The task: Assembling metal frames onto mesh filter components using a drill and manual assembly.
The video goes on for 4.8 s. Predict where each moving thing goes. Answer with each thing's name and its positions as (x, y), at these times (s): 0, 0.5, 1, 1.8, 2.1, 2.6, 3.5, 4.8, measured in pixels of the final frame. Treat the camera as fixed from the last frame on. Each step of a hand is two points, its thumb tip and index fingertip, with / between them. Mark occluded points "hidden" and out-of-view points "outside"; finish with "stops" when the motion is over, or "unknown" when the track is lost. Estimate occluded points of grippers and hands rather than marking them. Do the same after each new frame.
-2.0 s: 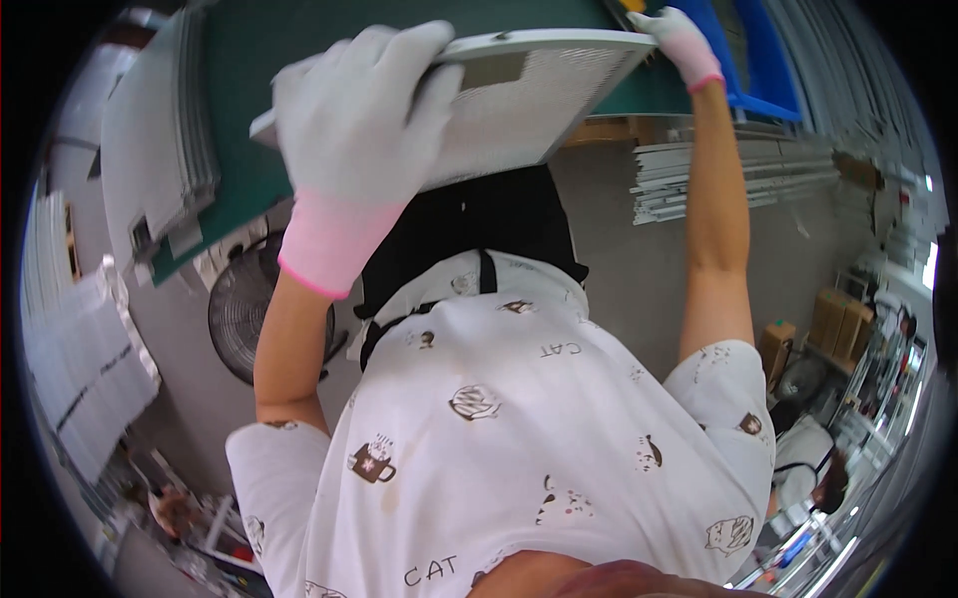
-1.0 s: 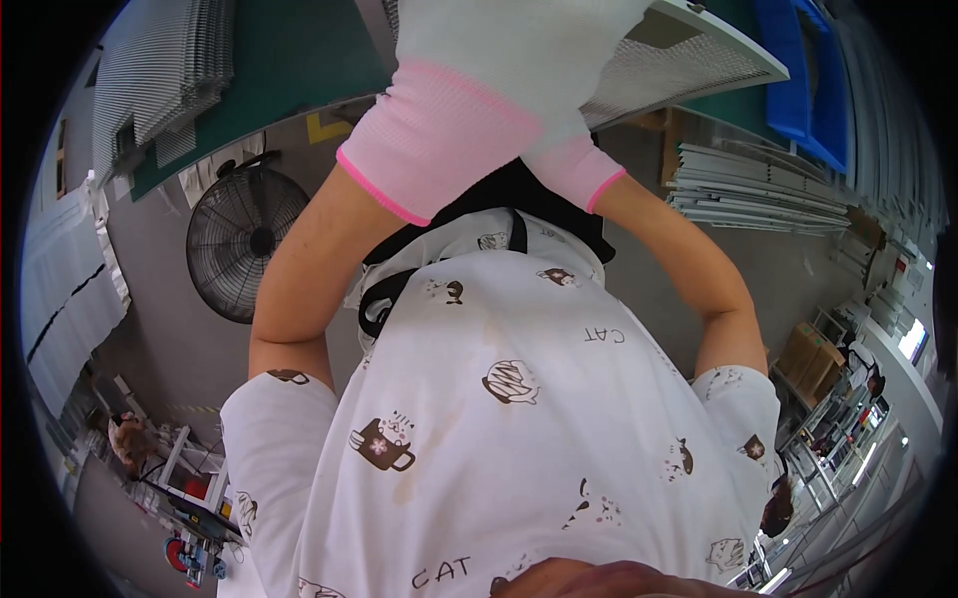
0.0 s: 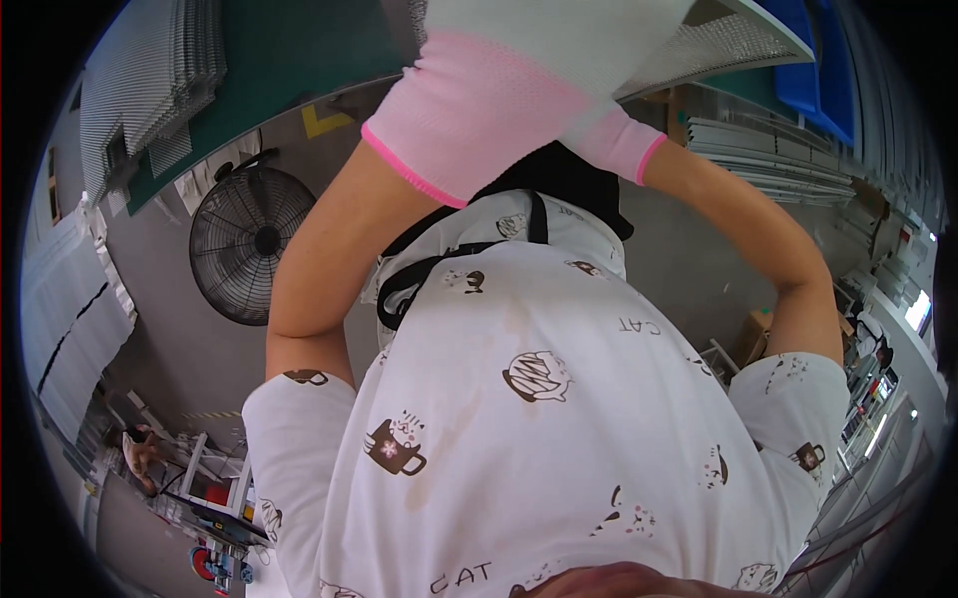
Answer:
framed mesh filter: (689, 45) (647, 68) hidden outside outside hidden hidden hidden
yellow plastic scraper: hidden (705, 93) (739, 11) outside outside outside outside outside
black-handled mallet: hidden hidden outside outside (736, 4) (743, 5) (757, 7) (757, 7)
notched mesh sheet: (135, 82) (135, 82) (135, 82) (135, 82) (135, 82) (135, 82) (124, 44) hidden
left hand: outside (670, 4)/outside unknown
right hand: (536, 111)/(530, 110) (720, 112)/(725, 92) outside outside (739, 31)/(747, 23) (866, 228)/(860, 207) outside unknown

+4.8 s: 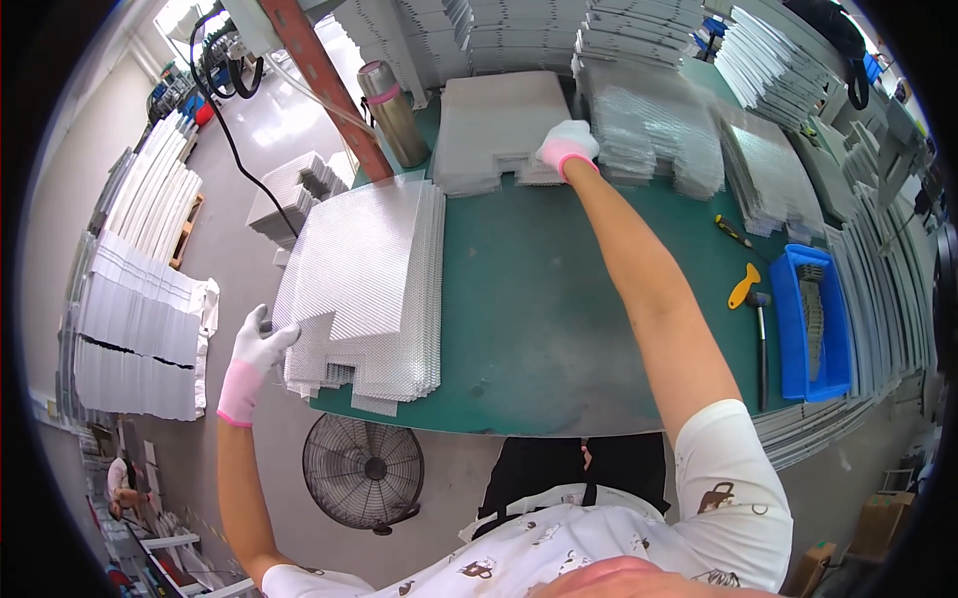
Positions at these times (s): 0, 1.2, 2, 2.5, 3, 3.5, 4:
notched mesh sheet: (352, 269) (630, 342) (630, 342) (634, 326) hidden hidden hidden
notched mesh sheet: (501, 123) (613, 293) (602, 319) (601, 313) (612, 312) stops
left hand: (295, 330)/(264, 307) (539, 368)/(531, 358) (545, 356)/(530, 335) (545, 363)/(525, 336) (541, 365)/(575, 336) (556, 362)/(562, 320) (562, 355)/(565, 321)
right hand: (552, 147)/(559, 141) (749, 253)/(733, 236) (682, 351)/(681, 341) (674, 356)/(683, 339) (707, 199)/(716, 197) (714, 104)/(713, 109) (734, 109)/(730, 98)

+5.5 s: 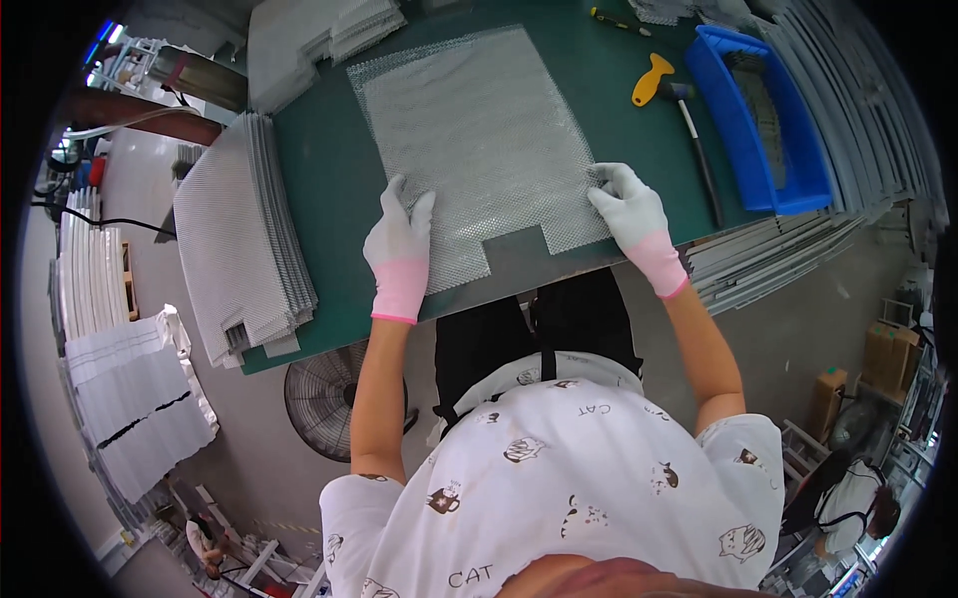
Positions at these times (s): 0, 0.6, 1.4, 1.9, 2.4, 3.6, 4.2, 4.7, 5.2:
notched mesh sheet: (299, 33) (299, 33) outside (347, 34) (482, 150) stops
notched coarse mesh sheet: outside outside outside outside outside outside outside outside (463, 117)
left hand: (430, 194)/(396, 178) (447, 197)/(452, 181) (459, 207)/(456, 179) (326, 243)/(256, 238) (413, 191)/(372, 164) (422, 199)/(426, 172) (423, 188)/(436, 189) (405, 117)/(407, 86) (361, 197)/(370, 163)
right hand: (591, 191)/(598, 170) (441, 65)/(450, 47) outside outside (601, 160)/(603, 150) (570, 173)/(566, 160) outside outside (641, 97)/(606, 84)

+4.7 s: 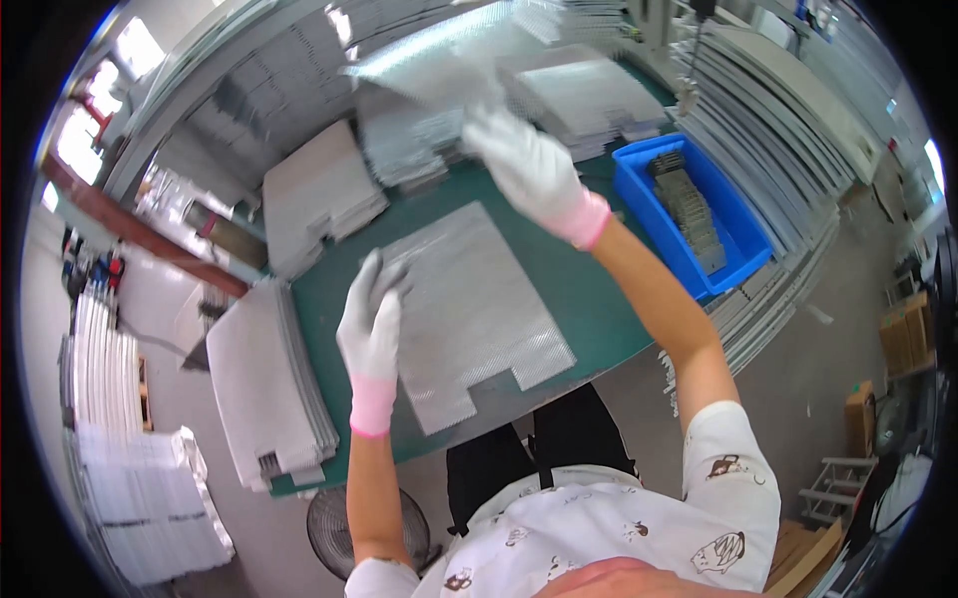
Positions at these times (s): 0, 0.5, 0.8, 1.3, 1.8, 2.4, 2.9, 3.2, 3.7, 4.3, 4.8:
notched coarse mesh sheet: (457, 60) (439, 283) (459, 299) (461, 306) (451, 304) (465, 286) (469, 302) (482, 327) (477, 342) stops
gray-green plastic latch: hidden hidden hidden hidden hidden hidden hidden (727, 224) (620, 388) (542, 416) (535, 413)
left hand: (395, 291)/(395, 266) (370, 351)/(374, 325) (415, 355)/(382, 335) (422, 366)/(389, 343) (422, 362)/(387, 344) (472, 384)/(456, 334) (446, 384)/(451, 343) (479, 396)/(469, 355) (518, 437)/(517, 427) (492, 420)/(501, 419) (542, 476)/(545, 468)
right hand: (493, 155)/(472, 129) (571, 238)/(543, 234) (551, 282)/(548, 264) (544, 302)/(547, 282) (511, 362)/(508, 304) (508, 411)/(482, 347) (719, 254)/(709, 222) (732, 224)/(722, 213) (621, 403)/(624, 377) (548, 412)/(542, 406) (542, 411)/(536, 404)

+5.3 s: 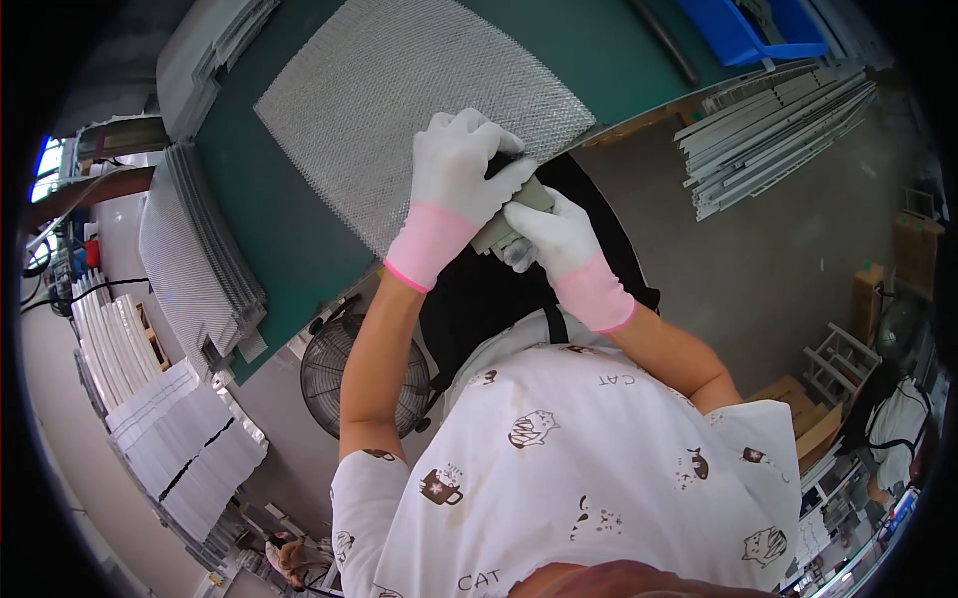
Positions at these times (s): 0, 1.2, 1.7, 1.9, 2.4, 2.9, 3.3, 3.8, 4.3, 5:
notched coarse mesh sheet: (412, 108) (456, 152) (407, 55) (389, 43) stops
gray-green plastic latch: (512, 217) (538, 224) (440, 120) (429, 107) stops
metal frame strip: hidden hidden hidden hidden (676, 235) (428, 377) (527, 361) (557, 353) stops
left hand: (521, 166)/(510, 155) (492, 190)/(475, 128) (400, 94)/(397, 49) (379, 89)/(365, 51) (590, 314)/(578, 251) (175, 472)/(173, 464) (228, 128)/(260, 144) (322, 180)/(330, 167) (313, 177)/(336, 164) (309, 179)/(334, 182)
right hand: (511, 206)/(503, 204) (549, 220)/(538, 227) (680, 149)/(678, 141) (700, 154)/(698, 149) (615, 281)/(623, 275) (859, 123)/(856, 95) unknown

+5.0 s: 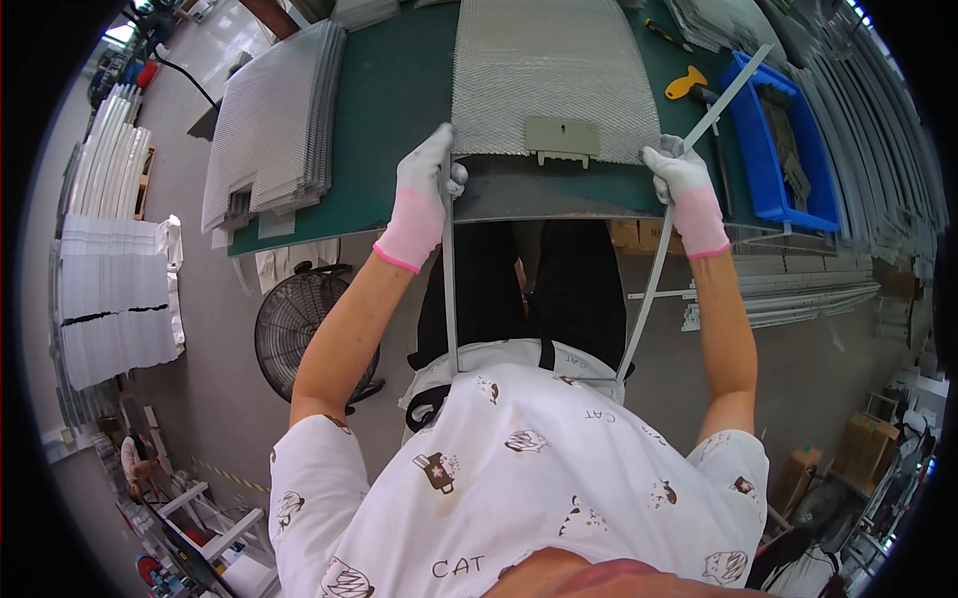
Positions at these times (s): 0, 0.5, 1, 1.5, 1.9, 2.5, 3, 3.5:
notched coarse mesh sheet: (551, 75) (540, 72) (534, 80) (542, 79) (535, 82) (537, 95) (531, 86) outside
gray-green plastic latch: (561, 139) (545, 130) (543, 139) (548, 138) (549, 140) (553, 161) (545, 165) outside
metal frame strip: (539, 375) (556, 372) (558, 376) (556, 374) (557, 374) (552, 373) (551, 374) (625, 202)
left hand: (438, 127)/(451, 143) (447, 137)/(448, 147) (450, 138)/(450, 151) (455, 137)/(457, 148) (450, 133)/(448, 139) (455, 148)/(463, 145) (449, 139)/(457, 140) outside
right hand: (643, 147)/(651, 144) (650, 125)/(649, 138) (629, 131)/(628, 142) (636, 139)/(622, 133) (630, 140)/(614, 133) (633, 155)/(618, 140) (620, 152)/(606, 133) outside

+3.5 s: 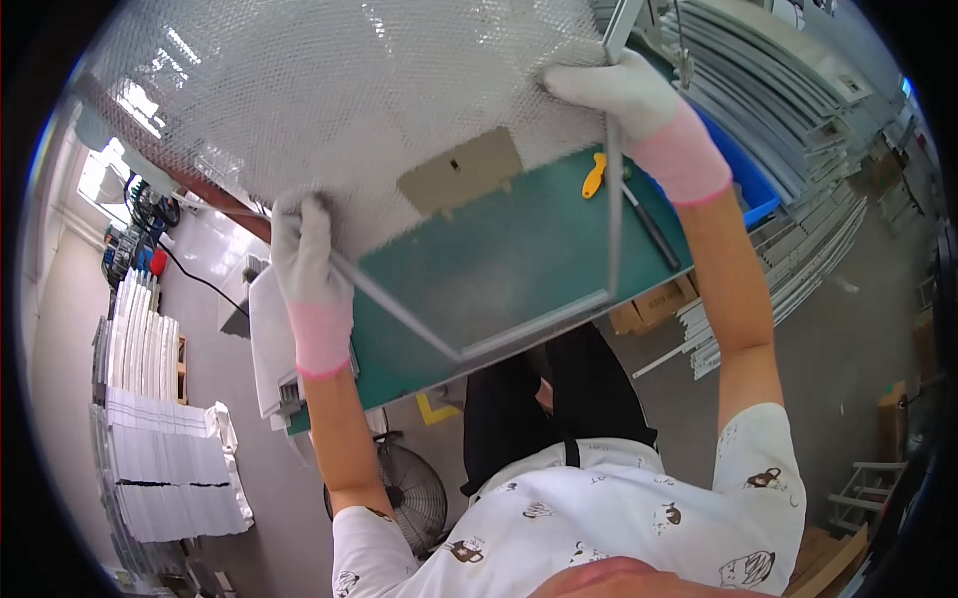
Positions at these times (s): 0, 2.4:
notched coarse mesh sheet: (367, 82) (424, 154)
gray-green plastic latch: (460, 170) (484, 252)
metal frame strip: (534, 324) (504, 289)
left hand: (314, 204)/(322, 202) (325, 186)/(329, 185)
right hand: (552, 84)/(532, 75) (545, 117)/(557, 105)

